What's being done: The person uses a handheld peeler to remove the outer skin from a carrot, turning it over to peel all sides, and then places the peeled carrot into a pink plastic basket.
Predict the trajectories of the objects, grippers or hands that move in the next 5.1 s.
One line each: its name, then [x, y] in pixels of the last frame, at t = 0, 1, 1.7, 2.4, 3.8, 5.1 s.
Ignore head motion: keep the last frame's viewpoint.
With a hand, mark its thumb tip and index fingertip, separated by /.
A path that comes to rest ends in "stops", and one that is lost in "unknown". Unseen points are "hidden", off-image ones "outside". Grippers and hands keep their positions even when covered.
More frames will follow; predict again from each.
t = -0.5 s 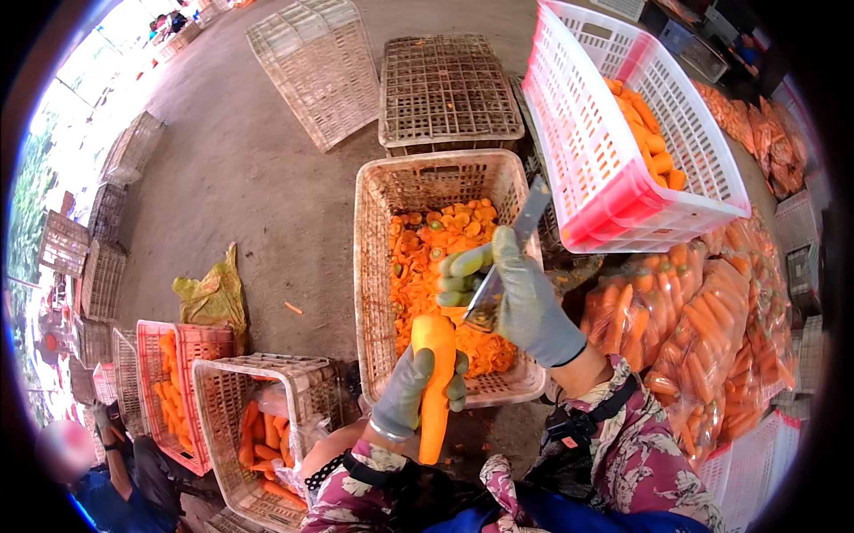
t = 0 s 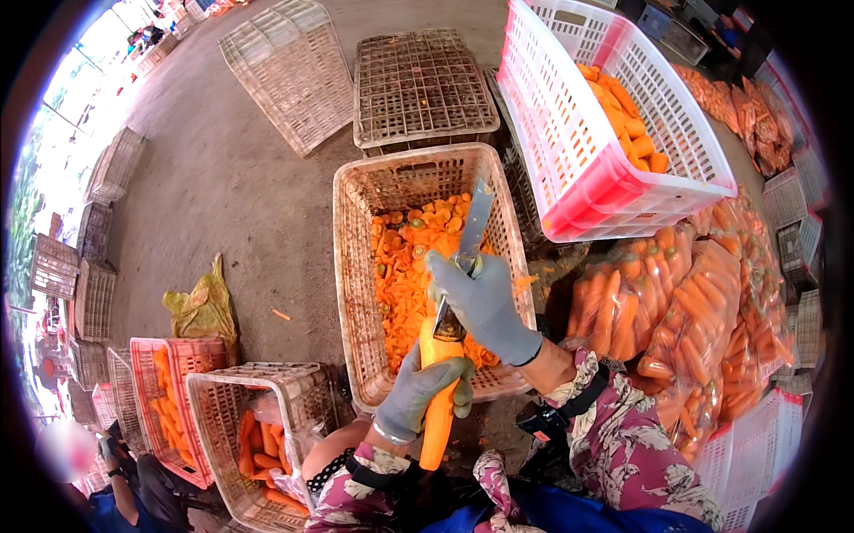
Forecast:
large orange carrot: [439, 393] [440, 391] [438, 385] [425, 388] [400, 362] [414, 362]
metal peeler with knife blade: [463, 264] [494, 223] [482, 237] [474, 238] [445, 322] [447, 310]
left hand: [457, 363]/[461, 343] [459, 371]/[467, 348] [449, 363]/[454, 334] [420, 365]/[449, 340] [431, 343]/[415, 325] [446, 367]/[421, 345]
right hand: [429, 261]/[437, 286] [473, 203]/[476, 226] [453, 221]/[461, 245] [442, 223]/[441, 251] [446, 323]/[442, 312] [441, 318]/[449, 318]

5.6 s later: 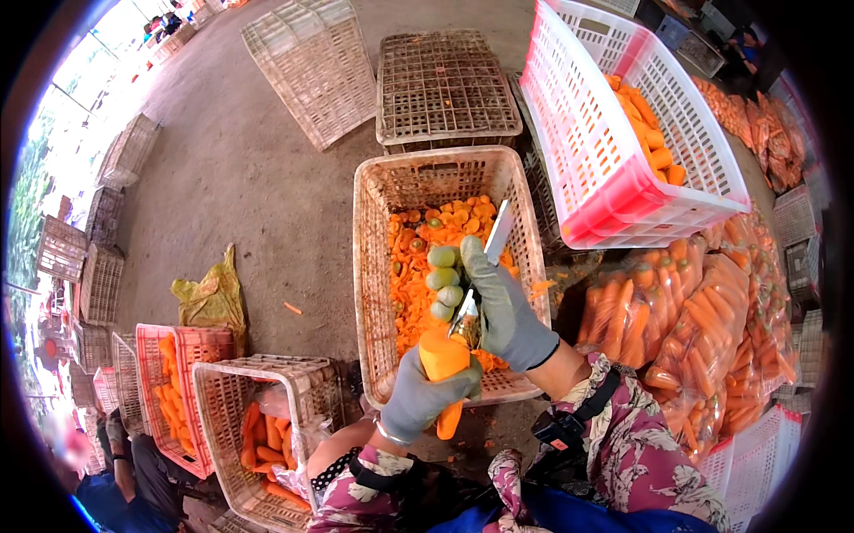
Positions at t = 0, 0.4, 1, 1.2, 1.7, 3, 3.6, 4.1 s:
large orange carrot: [447, 377] [466, 380] [486, 408] [483, 419] [454, 422] [395, 341] [440, 316] [406, 304]
metal peeler with knife blade: [480, 274] [482, 278] [466, 300] [475, 278] [476, 295] [465, 295] [502, 253] [492, 262]
left hand: [473, 376]/[470, 360] [501, 405]/[494, 374] [505, 451]/[514, 420] [514, 443]/[522, 410] [484, 393]/[492, 387] [402, 330]/[380, 300] [453, 360]/[431, 330] [427, 346]/[413, 334]
right hand: [479, 238]/[438, 255] [474, 242]/[435, 276] [458, 278]/[427, 325] [466, 254]/[435, 294] [467, 276]/[440, 320] [442, 294]/[439, 310] [478, 244]/[463, 253] [499, 236]/[454, 268]

